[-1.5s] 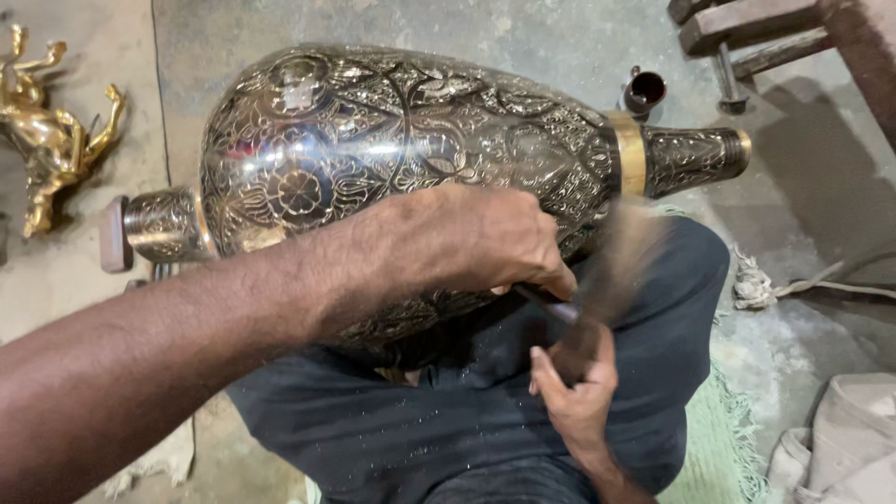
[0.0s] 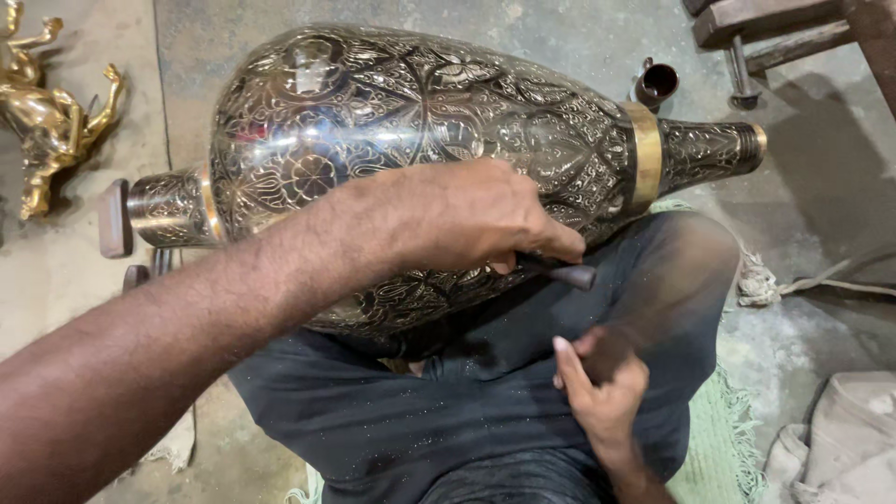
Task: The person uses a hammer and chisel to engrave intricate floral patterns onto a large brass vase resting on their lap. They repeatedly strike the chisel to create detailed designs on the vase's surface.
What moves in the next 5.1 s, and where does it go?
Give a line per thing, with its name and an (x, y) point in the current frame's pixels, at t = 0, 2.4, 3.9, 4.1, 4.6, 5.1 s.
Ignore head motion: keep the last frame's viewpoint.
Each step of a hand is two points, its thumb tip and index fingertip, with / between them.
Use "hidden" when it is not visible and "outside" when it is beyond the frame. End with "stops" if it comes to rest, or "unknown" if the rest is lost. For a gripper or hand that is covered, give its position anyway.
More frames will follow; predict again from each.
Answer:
wooden bar mallet: (655, 301) (703, 167) (588, 234) (579, 218) (669, 158) (544, 218)
dark metal engraving chisel: (552, 269) hidden (425, 204) (426, 199) (427, 197) (405, 219)
left hand: (519, 257)/(583, 250) (304, 485)/(295, 462) (400, 215)/(432, 176) (392, 211)/(434, 177) (398, 218)/(429, 175) (397, 237)/(428, 195)
right hand: (564, 337)/(582, 338) (634, 257)/(665, 221) (627, 303)/(645, 271) (630, 284)/(646, 243) (623, 250)/(635, 225) (595, 261)/(611, 232)

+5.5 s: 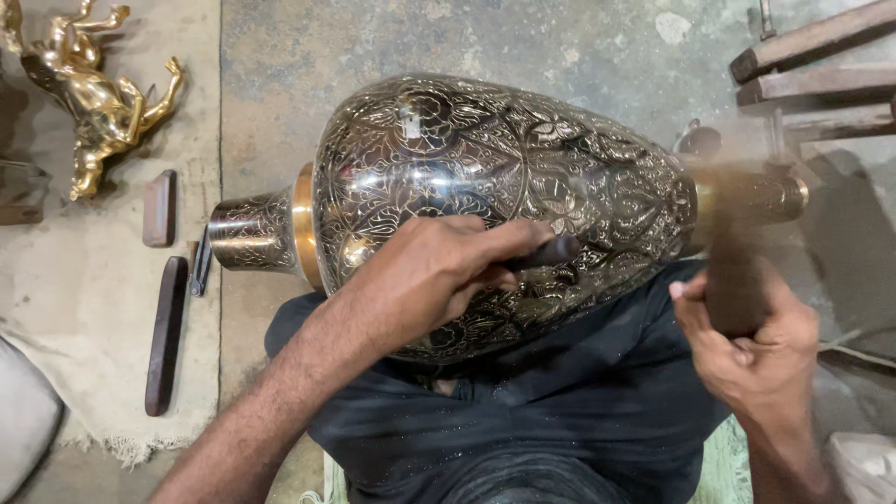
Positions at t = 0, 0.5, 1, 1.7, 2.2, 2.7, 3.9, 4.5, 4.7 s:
wooden bar mallet: (739, 245) (635, 265) (661, 264) (801, 251) (623, 253) (624, 254) (654, 238) (734, 231) (731, 216)
dark metal engraving chisel: (539, 253) (529, 259) (534, 255) (534, 255) (522, 254) (519, 253) (528, 250) (526, 244) (523, 243)
left hand: (506, 270)/(545, 240) (504, 274)/(547, 241) (503, 271)/(538, 240) (501, 271)/(538, 244) (493, 268)/(543, 237) (496, 263)/(544, 231) (493, 263)/(536, 226) (498, 266)/(530, 234) (479, 255)/(524, 224)
right hand: (680, 298)/(695, 287) (683, 310)/(695, 286) (669, 297)/(689, 285) (668, 293)/(687, 288) (671, 302)/(685, 281) (672, 300)/(685, 284) (663, 282)/(681, 277) (655, 290)/(676, 274) (662, 274)/(685, 257)

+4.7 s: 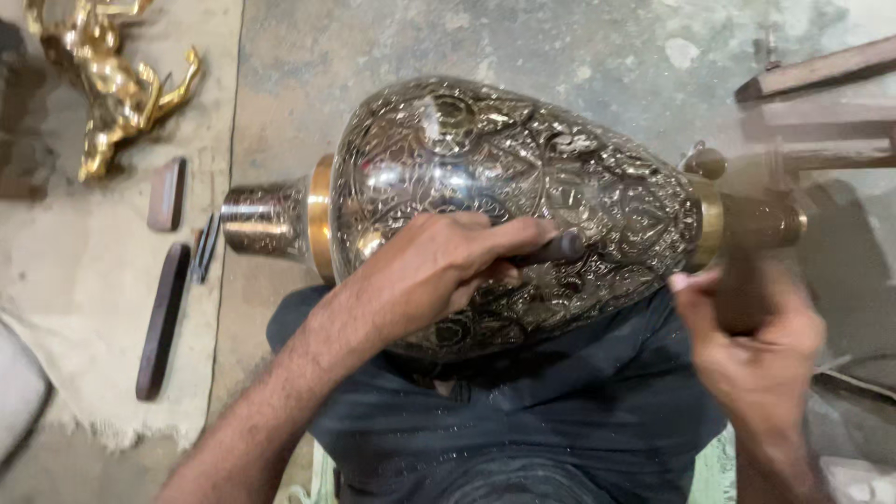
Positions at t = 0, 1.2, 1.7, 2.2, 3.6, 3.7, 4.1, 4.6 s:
wooden bar mallet: (749, 238) (612, 226) (608, 155) (522, 231) (664, 210) (690, 237) (716, 276) (880, 172)
dark metal engraving chisel: (543, 249) (500, 232) (449, 256) (451, 297) (362, 215) (436, 213) (607, 221) (609, 226)
left hand: (497, 259)/(545, 231) (491, 250)/(514, 217) (478, 255)/(437, 228) (472, 267)/(449, 254) (411, 237)/(365, 197) (475, 243)/(451, 196) (589, 247)/(616, 205) (593, 251)/(616, 211)
right hand: (676, 290)/(700, 275) (685, 284)/(700, 249) (724, 195)/(726, 167) (714, 218)/(679, 152) (729, 272)/(732, 224) (747, 318)/(757, 262) (759, 350)/(775, 316) (782, 282)/(799, 243)

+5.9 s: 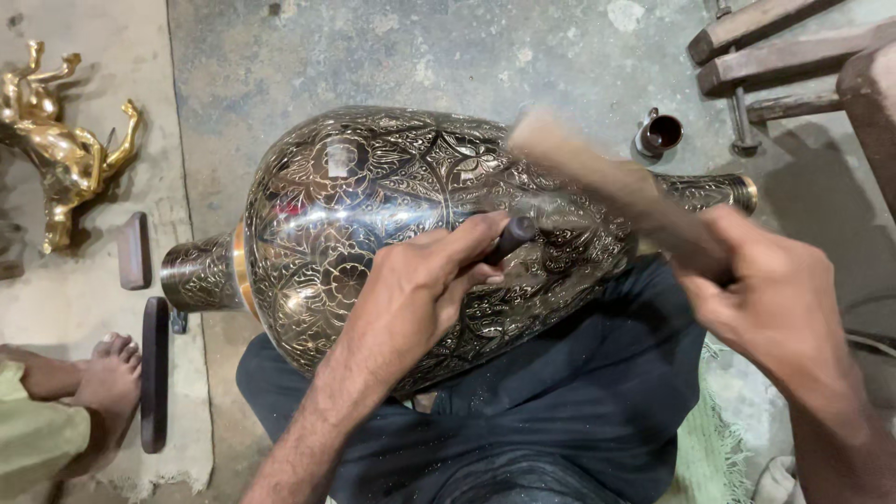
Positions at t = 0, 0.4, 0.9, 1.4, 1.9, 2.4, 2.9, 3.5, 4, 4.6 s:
wooden bar mallet: (623, 196) (799, 196) (784, 148) (595, 243) (600, 230) (608, 224) (602, 223) (587, 234) (588, 236) (621, 236)
dark metal engraving chisel: (504, 242) (507, 241) (509, 242) (502, 257) (497, 254) (505, 253) (498, 250) (490, 257) (493, 263) (199, 298)
left hand: (495, 268)/(508, 220) (495, 267)/(506, 223) (495, 271)/(506, 227) (492, 275)/(506, 236) (496, 273)/(501, 238) (484, 274)/(504, 233) (489, 268)/(502, 242) (485, 274)/(494, 235) (470, 277)/(494, 240) (272, 279)/(232, 262)
right hand: (680, 265)/(699, 240) (683, 249)/(697, 240) (678, 263)/(683, 243) (668, 282)/(673, 252) (686, 270)/(693, 249) (665, 267)/(681, 241) (665, 290)/(673, 252) (671, 272)/(682, 244) (662, 277)/(674, 252) (668, 293)/(680, 266)

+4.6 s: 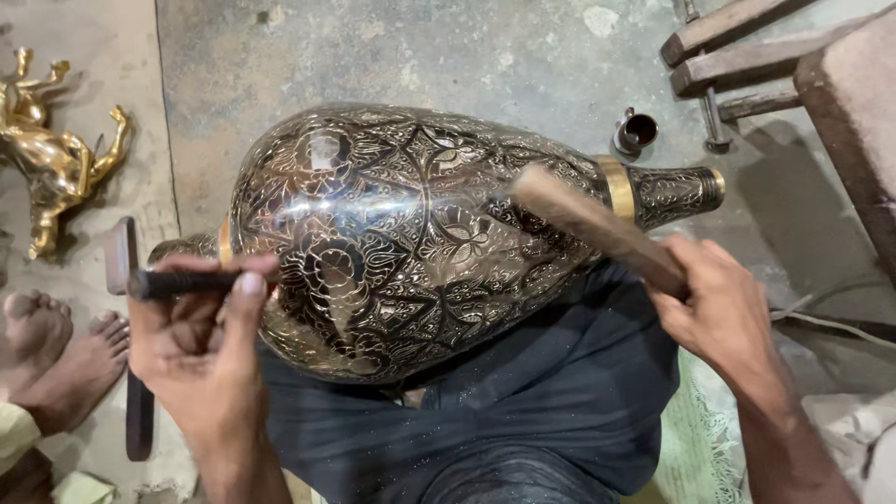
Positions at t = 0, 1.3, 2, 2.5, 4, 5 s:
wooden bar mallet: (605, 232) (625, 202) (731, 162) (609, 198) (768, 119) (615, 202)
dark metal engraving chisel: (196, 283) (544, 213) (544, 216) (541, 220) (540, 206) (514, 222)
left hand: (266, 266)/(227, 249) (526, 234)/(544, 195) (525, 234)/(542, 204) (526, 233)/(550, 199) (531, 232)/(543, 189) (511, 238)/(529, 211)
right hand: (651, 287)/(661, 260) (675, 253)/(685, 233) (655, 257)/(668, 239) (663, 247)/(665, 219) (672, 228)/(682, 214) (684, 257)/(688, 223)

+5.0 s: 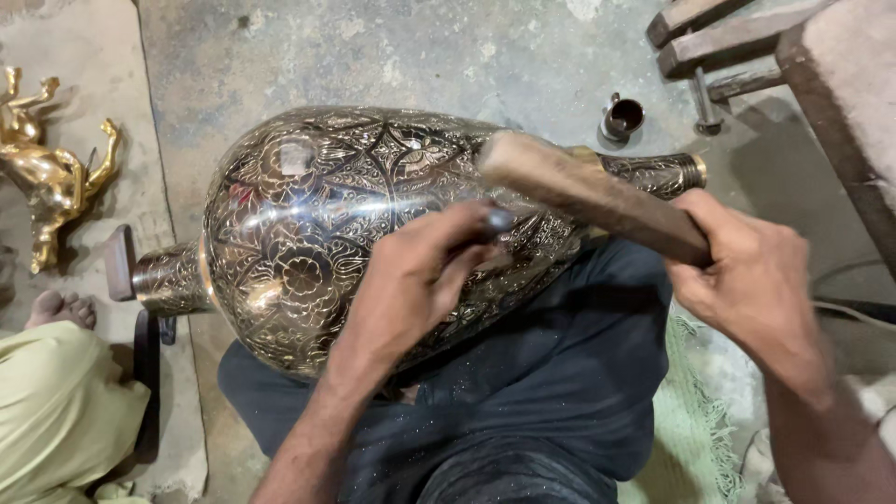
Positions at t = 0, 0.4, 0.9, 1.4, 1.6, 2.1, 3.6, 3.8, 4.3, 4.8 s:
large engraved brass vase: (384, 235) (384, 235) (384, 235) (402, 244) (406, 236) (402, 245) (426, 259) stops
wooden bar mallet: (595, 199) (725, 276) (804, 175) (783, 149) (791, 166) (809, 180) (606, 301) (599, 291) (593, 281) (644, 281)
dark metal engraving chisel: (483, 228) (139, 317) (112, 404) hidden hidden hidden (527, 280) (527, 282) (532, 286) (534, 289)
left hand: (481, 245)/(497, 216) (212, 319)/(168, 312) (146, 376)/(115, 390) (107, 294)/(160, 262) (110, 294)/(153, 264) (117, 288)/(146, 260) (512, 298)/(535, 273) (516, 295)/(540, 273) (513, 299)/(536, 272) (497, 291)/(540, 273)
right hand: (670, 254)/(673, 218) (640, 311)/(661, 303) (713, 196)/(727, 179) (706, 167)/(705, 154) (711, 174)/(713, 167) (723, 185)/(734, 165) (606, 377)/(623, 342) (608, 373)/(622, 340) (614, 360)/(626, 323) (624, 353)/(641, 331)

